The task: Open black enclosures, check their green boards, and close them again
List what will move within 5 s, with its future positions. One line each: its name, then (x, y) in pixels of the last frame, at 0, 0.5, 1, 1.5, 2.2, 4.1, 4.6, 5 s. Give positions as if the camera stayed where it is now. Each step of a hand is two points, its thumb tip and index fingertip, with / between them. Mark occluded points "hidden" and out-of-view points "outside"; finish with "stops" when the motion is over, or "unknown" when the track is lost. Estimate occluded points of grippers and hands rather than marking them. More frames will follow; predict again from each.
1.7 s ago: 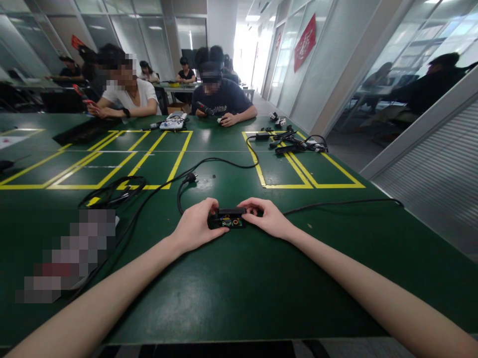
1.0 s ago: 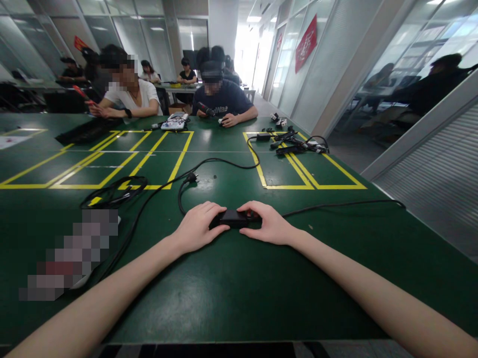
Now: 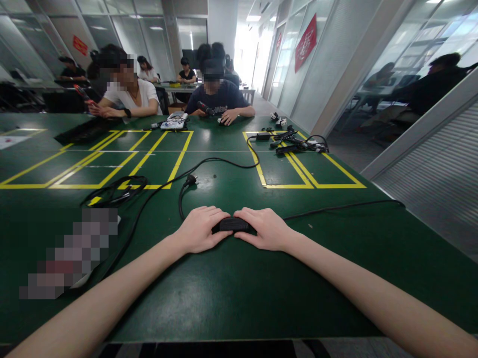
black enclosure lid: (233, 223) (235, 220) (234, 221) (236, 220) (238, 222) (321, 177) hidden hidden
black enclosure base: (233, 229) (235, 226) (234, 227) (236, 227) (238, 229) (319, 181) stops
left hand: (232, 232)/(229, 222) (234, 229)/(228, 221) (234, 230)/(236, 213) (233, 230)/(235, 217) (232, 228)/(237, 218) (226, 225)/(232, 214) stops
right hand: (235, 233)/(233, 220) (235, 230)/(233, 219) (236, 229)/(234, 220) (237, 230)/(234, 219) (239, 237)/(240, 223) (322, 181)/(330, 180) unknown

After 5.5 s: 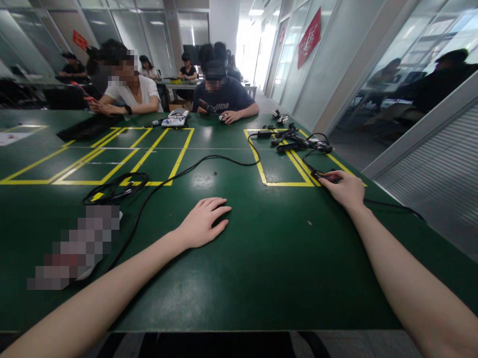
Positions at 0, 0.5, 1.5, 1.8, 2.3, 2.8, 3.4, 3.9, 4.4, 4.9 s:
black enclosure base: (318, 177) (318, 177) (267, 206) (242, 220) (240, 234) stops
green circuit board with black cables: (327, 177) (328, 176) (266, 203) (245, 212) (237, 225) (239, 221) (239, 220) (234, 218) stops
left hand: (226, 221)/(232, 211) (226, 221)/(232, 211) (226, 221)/(232, 211) (231, 226)/(233, 206) (234, 237)/(237, 217) (230, 226)/(234, 216) (228, 221)/(230, 217) (222, 217)/(225, 215) stops
right hand: (318, 179)/(325, 178) (319, 179)/(335, 174) unknown

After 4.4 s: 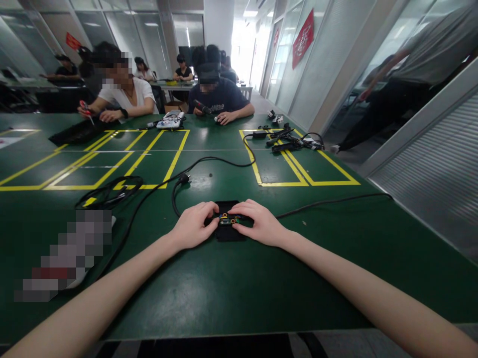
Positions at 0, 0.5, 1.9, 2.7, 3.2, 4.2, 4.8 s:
green circuit board with black cables: (229, 219) (229, 218) (232, 228) (231, 225) stops
left hand: (216, 219)/(218, 217) (216, 218)/(218, 214) (216, 225)/(213, 230) (218, 222)/(218, 223) (219, 223)/(218, 229) (211, 227)/(218, 227) (213, 223)/(217, 223)
right hand: (234, 225)/(227, 218) (235, 222)/(229, 211) (247, 220)/(243, 222) (245, 224)/(245, 225) (243, 235)/(250, 229) (240, 230)/(243, 226) (239, 230)/(242, 224)

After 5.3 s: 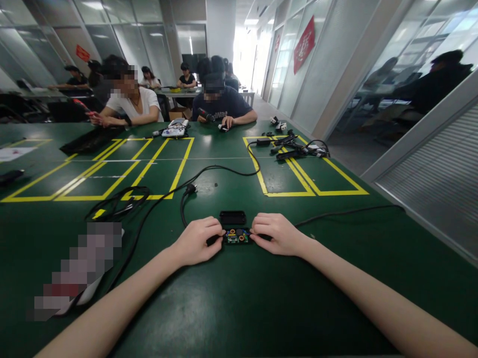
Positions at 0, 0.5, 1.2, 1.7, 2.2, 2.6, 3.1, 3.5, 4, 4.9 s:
black enclosure lid: (233, 218) (233, 220) (237, 228) (239, 236) stops
left hand: (221, 238)/(223, 242) (221, 224)/(223, 219) (223, 229)/(228, 227) (228, 248)/(234, 233) (229, 248)/(233, 236) (229, 247)/(233, 235) (229, 247)/(233, 235) (228, 245)/(237, 229) (229, 244)/(238, 230) (236, 247)/(237, 232)
right hand: (250, 235)/(256, 242) (246, 223)/(245, 220) (247, 232)/(243, 226) (247, 245)/(240, 232) (246, 247)/(237, 233) (249, 249)/(237, 235) (249, 249)/(233, 231) (247, 244)/(234, 230) (241, 248)/(235, 234) (240, 246)/(238, 234)

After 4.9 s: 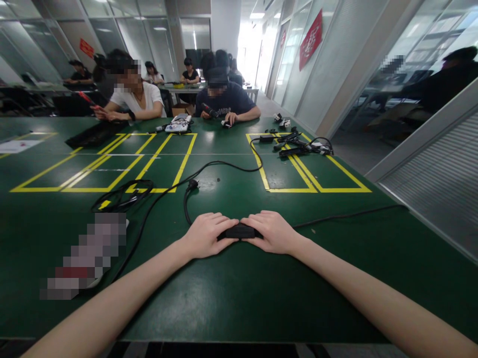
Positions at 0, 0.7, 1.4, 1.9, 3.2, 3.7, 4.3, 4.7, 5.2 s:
black enclosure lid: (240, 229) (241, 232) (237, 234) (238, 231) hidden hidden (339, 184) (338, 184) hidden
black enclosure base: (240, 236) (241, 239) (241, 241) (237, 238) hidden hidden (325, 186) stops
left hand: (238, 239)/(239, 225) (240, 241)/(237, 229) (243, 240)/(231, 237) (241, 242)/(230, 233) (233, 240)/(237, 237) stops
right hand: (241, 238)/(240, 227) (241, 240)/(239, 229) (251, 233)/(235, 227) (246, 240)/(236, 228) unknown

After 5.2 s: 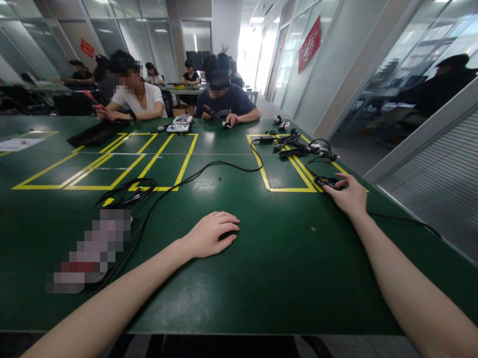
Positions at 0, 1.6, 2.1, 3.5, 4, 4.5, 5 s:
black enclosure lid: hidden hidden (239, 219) (243, 216) (239, 207) stops
black enclosure base: (321, 183) hidden (243, 240) (241, 243) (242, 248) (242, 248) (241, 237)
green circuit board with black cables: (329, 184) hidden (244, 232) (243, 225) (242, 227) (242, 220) (240, 221)
left hand: (235, 236)/(240, 234) (235, 237)/(239, 234) (241, 239)/(239, 228) (241, 242)/(241, 216) (241, 247)/(239, 213) (238, 236)/(241, 214) (235, 227)/(238, 213)

